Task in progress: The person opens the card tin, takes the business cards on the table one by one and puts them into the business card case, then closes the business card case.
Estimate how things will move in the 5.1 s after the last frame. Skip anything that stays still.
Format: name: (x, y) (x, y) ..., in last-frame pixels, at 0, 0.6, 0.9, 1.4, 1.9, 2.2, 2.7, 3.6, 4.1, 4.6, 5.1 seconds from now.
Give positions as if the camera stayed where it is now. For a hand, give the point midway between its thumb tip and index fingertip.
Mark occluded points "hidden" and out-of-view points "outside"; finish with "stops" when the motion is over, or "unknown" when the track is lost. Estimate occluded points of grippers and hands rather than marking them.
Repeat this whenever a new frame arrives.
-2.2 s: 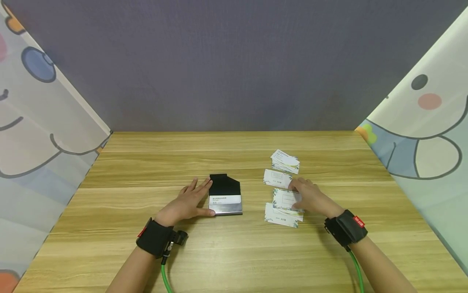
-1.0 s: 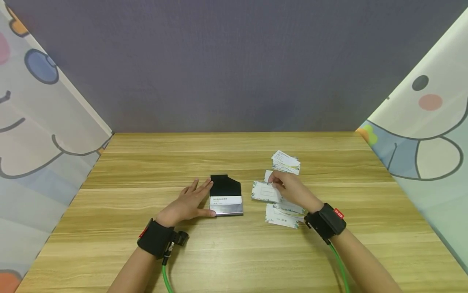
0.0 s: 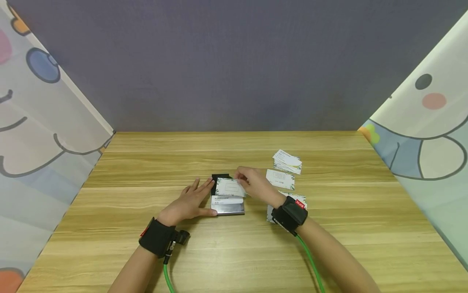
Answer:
white business card with leafy border: (230, 188) (226, 192) (226, 196) (227, 199) stops
right hand: (235, 183) (228, 186) (228, 189) (228, 195) (229, 199) (230, 199) (247, 193) (287, 200) (292, 203) (293, 202) (294, 193)

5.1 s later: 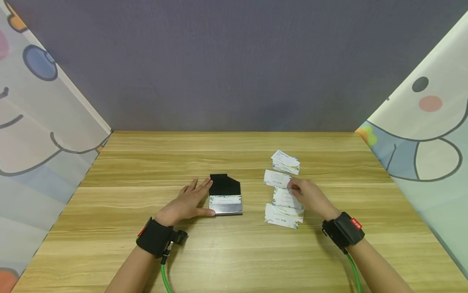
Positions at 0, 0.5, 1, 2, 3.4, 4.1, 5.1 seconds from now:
white business card with leafy border: (288, 199) (282, 196) (263, 191) (226, 187) (224, 199) stops
right hand: (292, 194) (287, 189) (268, 185) (229, 180) (225, 197) (230, 196) (281, 200)

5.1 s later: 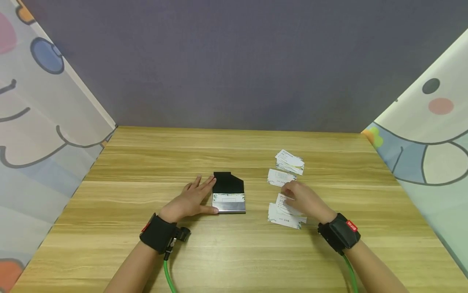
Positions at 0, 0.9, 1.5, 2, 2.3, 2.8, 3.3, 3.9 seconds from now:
white business card with bold heading: (291, 205) (291, 204) (290, 202) (282, 195) (270, 189) (251, 186) (235, 186) (228, 189)
right hand: (285, 200) (292, 209) (294, 200) (289, 190) (275, 184) (255, 181) (238, 180) (230, 184)

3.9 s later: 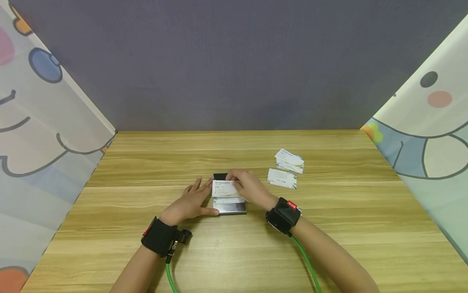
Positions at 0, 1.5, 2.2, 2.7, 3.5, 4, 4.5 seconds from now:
right hand: (229, 185) (231, 200) (239, 196) (262, 200) (285, 214) stops

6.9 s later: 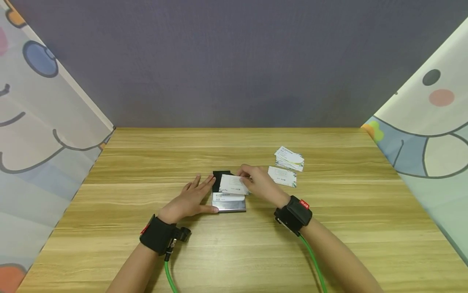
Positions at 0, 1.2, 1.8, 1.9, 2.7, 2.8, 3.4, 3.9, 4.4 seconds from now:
white business card with patterned corners: (235, 185) (228, 194) stops
right hand: (237, 180) (230, 191) (230, 199) (230, 200) (247, 186) (250, 184) (281, 178) (288, 179) (288, 179)

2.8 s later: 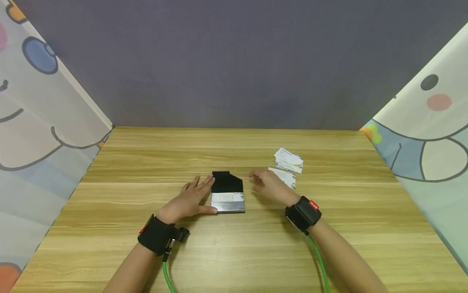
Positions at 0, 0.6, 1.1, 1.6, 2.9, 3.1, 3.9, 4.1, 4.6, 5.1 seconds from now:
white business card with patterned corners: (282, 177) (280, 176) (280, 177) (280, 177) (265, 174) (257, 175) (230, 183) (228, 185) (228, 191) (227, 194)
right hand: (250, 185) (280, 179) (287, 180) (287, 180) (272, 173) (263, 174) (236, 180) (233, 181) (232, 185) (231, 192)

